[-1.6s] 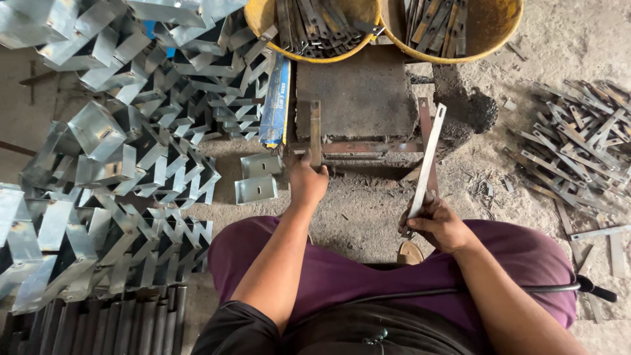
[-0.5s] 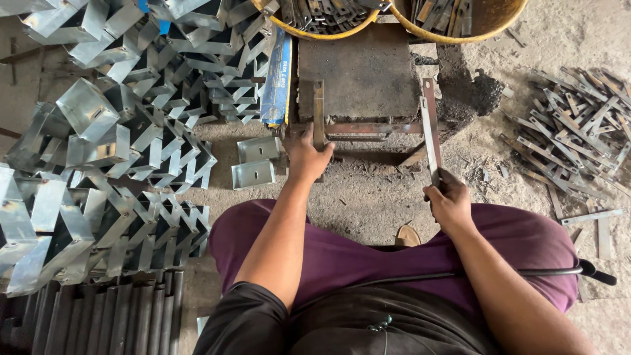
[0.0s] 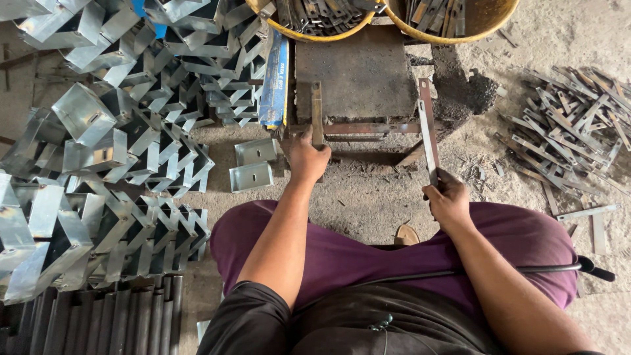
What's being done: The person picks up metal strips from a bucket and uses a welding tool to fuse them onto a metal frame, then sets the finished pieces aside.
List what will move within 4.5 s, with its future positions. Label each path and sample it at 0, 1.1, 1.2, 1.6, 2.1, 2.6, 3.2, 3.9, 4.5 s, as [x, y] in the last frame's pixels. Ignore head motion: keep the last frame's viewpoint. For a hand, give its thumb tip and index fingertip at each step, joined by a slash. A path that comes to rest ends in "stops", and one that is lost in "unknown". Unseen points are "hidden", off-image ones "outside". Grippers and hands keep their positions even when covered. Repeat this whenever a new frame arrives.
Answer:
grey flat metal strip: [429, 150] [452, 112] [448, 117] [437, 123] [438, 123] [439, 124] [456, 129] [453, 129] [435, 124]
left hand: [326, 149]/[307, 125] [308, 127]/[292, 117] [309, 128]/[294, 119] [307, 130]/[295, 121] [305, 132]/[295, 123] [305, 132]/[295, 124] [305, 131]/[296, 123] [305, 131]/[295, 122] [312, 115]/[302, 103]
right hand: [426, 188]/[427, 175] [453, 155]/[462, 142] [446, 153]/[452, 140] [425, 155]/[436, 144] [423, 154]/[432, 142] [422, 155]/[430, 143] [430, 182]/[451, 194] [428, 183]/[445, 189] [457, 69]/[468, 72]

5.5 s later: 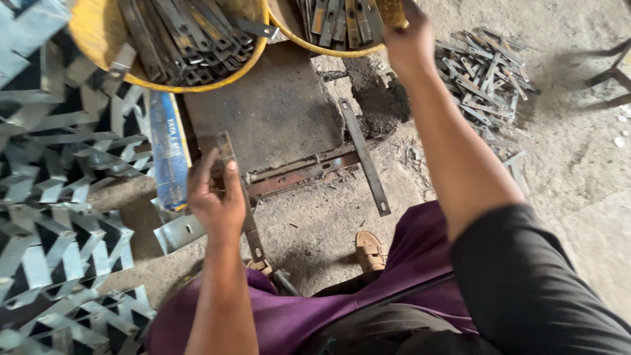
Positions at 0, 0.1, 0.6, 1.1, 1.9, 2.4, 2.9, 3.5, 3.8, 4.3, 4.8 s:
rust-streaked slotted metal strip: [373, 15] [365, 33] [295, 163] [286, 167] [289, 166] [292, 168] [304, 164] [304, 167] [303, 166] [305, 166] [300, 158]
left hand: [231, 167]/[221, 154] [235, 165]/[233, 161] [301, 180]/[311, 167] [282, 177]/[288, 157] [286, 175]/[291, 159] [286, 175]/[294, 157] [255, 188]/[255, 150] [260, 187]/[257, 146] [259, 186]/[257, 148] [314, 198]/[310, 158] [312, 190]/[305, 154]
right hand: [389, 31]/outside [393, 67]/[407, 23] [339, 227]/[333, 191] [321, 247]/[311, 224] [316, 252]/[305, 228] [322, 250]/[311, 227] [358, 161]/[337, 131] [350, 163]/[334, 135] [355, 155]/[331, 133] [450, 203]/[451, 168] [512, 224]/[484, 237]

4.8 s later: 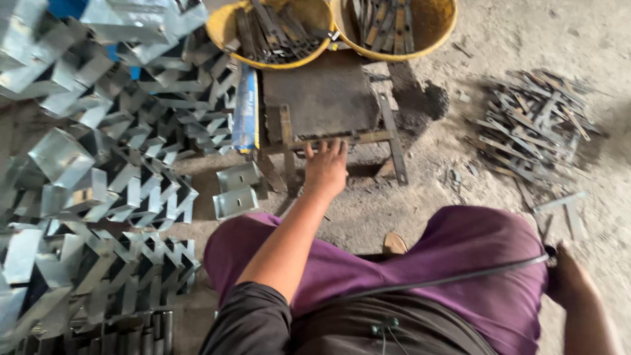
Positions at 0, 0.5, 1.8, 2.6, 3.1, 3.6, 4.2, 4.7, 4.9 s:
rust-streaked slotted metal strip: [339, 141] [332, 141] [330, 140] stops
black welding electrode holder with cable: [551, 256] [564, 154] [443, 160] [447, 160] [443, 163] [438, 161] [432, 160] stops
left hand: [345, 171]/[344, 138] [339, 171]/[336, 138] [335, 174]/[333, 139] stops
right hand: [546, 244]/[514, 254] [539, 163]/[558, 149] [401, 178]/[416, 151] stops

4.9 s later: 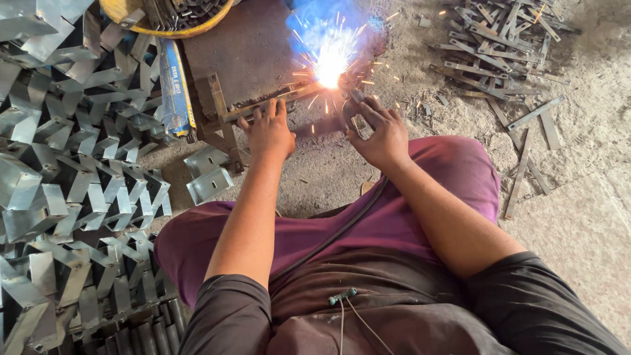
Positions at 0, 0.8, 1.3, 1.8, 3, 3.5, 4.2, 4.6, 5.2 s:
rust-streaked slotted metal strip: [276, 102] [274, 99] [282, 101] [290, 98] [299, 93] [304, 95] [299, 95] [296, 96] [285, 94]
black welding electrode holder with cable: [359, 110] [395, 95] [291, 135] [219, 165] [221, 162] [235, 177] [232, 165] [229, 165] [274, 121]
left hand: [291, 138]/[278, 101] [283, 126]/[276, 98] [297, 138]/[286, 108] [308, 142]/[292, 124] [312, 145]/[303, 132] [312, 143]/[307, 131] [315, 143]/[311, 132] [314, 143]/[312, 132] [306, 141]/[289, 115]
right hand: [352, 133]/[359, 102] [407, 86]/[393, 84] [296, 152]/[287, 115] [235, 180]/[217, 156] [229, 173]/[206, 156] [230, 181]/[230, 173] [236, 168]/[229, 162] [232, 175]/[224, 149] [264, 125]/[258, 111]

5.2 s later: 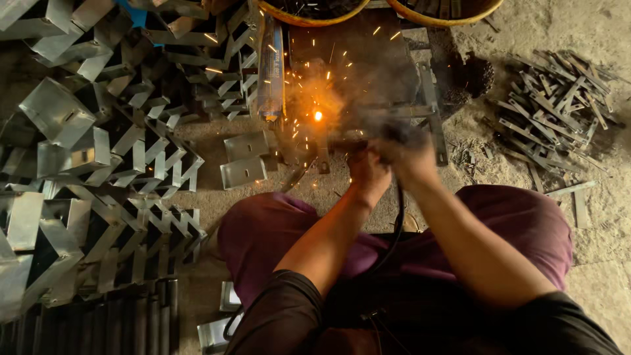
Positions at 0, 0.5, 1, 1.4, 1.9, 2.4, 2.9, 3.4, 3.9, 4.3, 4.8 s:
brownish flat metal strip: [319, 120] [319, 120] [319, 120] [321, 119] [324, 31] [340, 36] [333, 38] [342, 40] [337, 38] stops
grey flat metal strip: [433, 113] [433, 113] [433, 113] [437, 117] [401, 112] [406, 99] [400, 106] [407, 111] [404, 113] [404, 111] [403, 105]
rust-streaked slotted metal strip: [376, 112] [365, 112] [344, 119] [356, 117] [335, 72] [342, 65] [339, 66] [345, 68] [342, 67] stops
black welding electrode holder with cable: [392, 136] [513, 130] [492, 139] [485, 142] [414, 138] [397, 135] stops
left hand: [381, 161]/[371, 132] [371, 144]/[371, 108] [347, 121]/[347, 121] [361, 117]/[359, 114] [343, 80]/[343, 72] [351, 83]/[348, 73] [350, 82]/[346, 76] [358, 81]/[354, 71] [354, 83]/[348, 75] [356, 83]/[344, 74] [351, 80]/[347, 72]
right hand: [384, 137]/[376, 122] [556, 128]/[498, 126] [509, 136]/[487, 140] [492, 135]/[479, 140] [404, 165]/[424, 129] [386, 158]/[401, 128] [381, 159]/[401, 131] [381, 160]/[397, 133] [378, 160]/[397, 133] [377, 160]/[395, 134] [381, 152]/[399, 129]

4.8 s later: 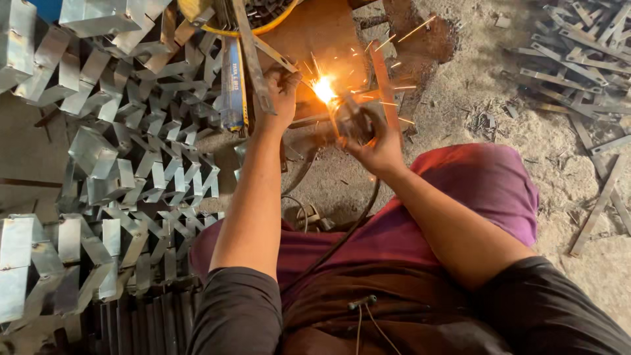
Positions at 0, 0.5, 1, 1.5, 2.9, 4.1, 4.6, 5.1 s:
brownish flat metal strip: [249, 45] [214, 11] [305, 109] [311, 104] hidden [308, 106] [359, 116] outside
grey flat metal strip: [325, 97] [261, 93] [186, 89] [225, 62] [234, 58] [202, 62] [220, 88] hidden
rust-streaked slotted metal strip: [284, 62] [261, 70] [247, 98] [267, 75] [269, 71] [255, 78] [295, 101] outside
black welding electrode holder with cable: [355, 120] [377, 109] [351, 116] [336, 125] [336, 127] [368, 103] [513, 118] [541, 150]
left hand: [299, 76]/[294, 68] [268, 74]/[266, 70] [270, 102]/[272, 102] [291, 88]/[288, 88] [295, 83]/[293, 83] [281, 86]/[281, 89] [306, 113]/[315, 99] [526, 4]/outside
right hand: [342, 140]/[363, 110] [384, 108]/[378, 115] [341, 143]/[361, 113] [327, 155]/[346, 118] [326, 153]/[340, 121] [372, 103]/[370, 105] [513, 127]/[499, 125] [519, 170]/[520, 151]

